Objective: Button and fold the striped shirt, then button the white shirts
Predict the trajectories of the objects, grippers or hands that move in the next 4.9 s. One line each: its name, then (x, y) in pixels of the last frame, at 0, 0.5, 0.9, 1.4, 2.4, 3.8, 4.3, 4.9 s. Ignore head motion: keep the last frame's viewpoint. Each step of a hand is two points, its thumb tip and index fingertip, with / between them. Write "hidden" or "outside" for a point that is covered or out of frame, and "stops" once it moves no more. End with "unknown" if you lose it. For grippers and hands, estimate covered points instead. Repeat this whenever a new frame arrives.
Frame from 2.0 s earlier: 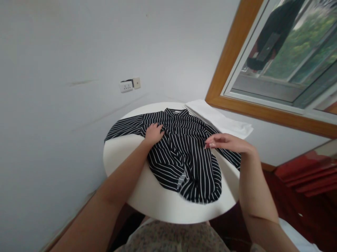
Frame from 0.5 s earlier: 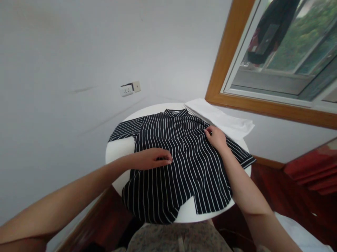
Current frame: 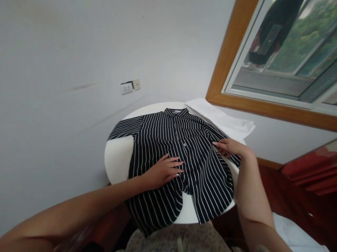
black and white striped shirt: (180, 155) (176, 156) (177, 162) (181, 162) (177, 168) (177, 169) (177, 168) (177, 165)
left hand: (177, 177)/(185, 173) (172, 158)/(180, 165) (172, 141)/(174, 134) (171, 140)/(172, 134) (165, 160)/(171, 148) (169, 143)/(167, 134) (173, 133)/(173, 127) (173, 128)/(172, 123)
right hand: (211, 143)/(214, 148) (211, 162)/(212, 161) (211, 153)/(215, 154) (265, 157)/(257, 143) (195, 146)/(195, 138) (192, 142)/(194, 135) (188, 133)/(192, 129) (188, 128)/(191, 125)

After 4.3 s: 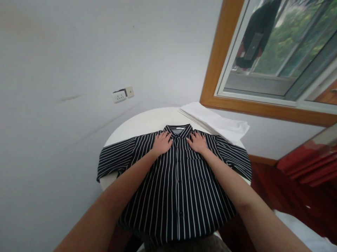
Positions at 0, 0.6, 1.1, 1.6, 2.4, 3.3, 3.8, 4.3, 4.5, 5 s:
black and white striped shirt: (179, 176) (179, 173) (178, 178) (180, 177) (181, 171) (181, 171) (181, 172) (180, 171) (181, 171) (181, 169)
left hand: (172, 140)/(171, 134) (172, 135)/(170, 129) (172, 135)/(170, 130) (173, 134)/(170, 130) (176, 134)/(171, 128) (174, 132)/(171, 127) (177, 133)/(172, 128) (176, 133)/(170, 128) (177, 132)/(171, 128) (177, 131)/(173, 126)
right hand: (187, 138)/(191, 134) (187, 134)/(189, 130) (188, 134)/(189, 130) (190, 133)/(190, 131) (188, 132)/(189, 130) (183, 136)/(178, 135) (192, 130)/(191, 128) (189, 132)/(196, 126) (188, 132)/(191, 126) (189, 129)/(188, 127)

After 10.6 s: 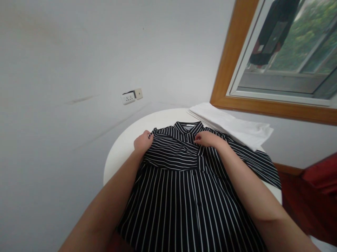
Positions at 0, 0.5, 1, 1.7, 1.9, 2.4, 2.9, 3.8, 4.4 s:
left hand: (152, 135)/(150, 135) (153, 135)/(150, 136) (152, 134)/(150, 136) (153, 135)/(151, 136) (153, 135)/(151, 136) (153, 134)/(150, 136) (152, 130)/(149, 126) (199, 153)/(196, 146) (199, 157)/(196, 146)
right hand: (195, 143)/(196, 142) (194, 147)/(194, 148) (196, 143)/(195, 144) (198, 145)/(196, 146) (198, 144)/(197, 146) (193, 147)/(195, 144) (192, 146)/(194, 142) (223, 140)/(219, 138) (231, 141)/(232, 141)

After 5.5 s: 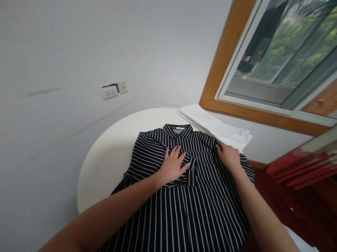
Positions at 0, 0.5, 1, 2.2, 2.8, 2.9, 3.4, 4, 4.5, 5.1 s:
black and white striped shirt: (182, 189) (183, 191) (182, 189) (185, 193) (183, 198) (182, 197) (181, 193) (181, 190) (180, 192) (179, 196)
left hand: (190, 164)/(186, 153) (190, 164)/(188, 153) (189, 156)/(188, 153) (190, 156)/(189, 153) (167, 140)/(174, 147) (167, 142)/(172, 150) (168, 147)/(172, 152) (173, 155)/(175, 155) (172, 166)/(172, 158) (172, 170)/(172, 163)
right hand: (218, 147)/(220, 147) (207, 140)/(208, 137) (212, 144)/(210, 145) (223, 154)/(224, 155) (181, 157)/(178, 157) (189, 152)/(186, 152) (201, 146)/(203, 146) (216, 145)/(214, 145) (220, 144)/(217, 145) (223, 145)/(221, 144)

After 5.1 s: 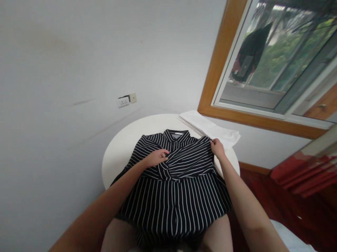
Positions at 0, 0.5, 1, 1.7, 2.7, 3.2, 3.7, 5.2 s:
black and white striped shirt: (175, 181) (174, 181) (174, 182) (174, 183) (175, 183) (176, 185) (176, 186) (172, 188)
left hand: (169, 158)/(170, 154) (175, 158)/(176, 152) (175, 157)/(178, 154) (174, 159)/(182, 156) (162, 134)/(162, 134) (164, 135)/(160, 135) (166, 135)/(163, 134) (135, 169)/(142, 168)
right hand: (213, 142)/(212, 142) (201, 145)/(200, 142) (197, 149)/(198, 143) (180, 181)/(176, 167) (196, 138)/(195, 138) (189, 137)/(191, 138) (185, 137)/(187, 136) (205, 175)/(194, 171)

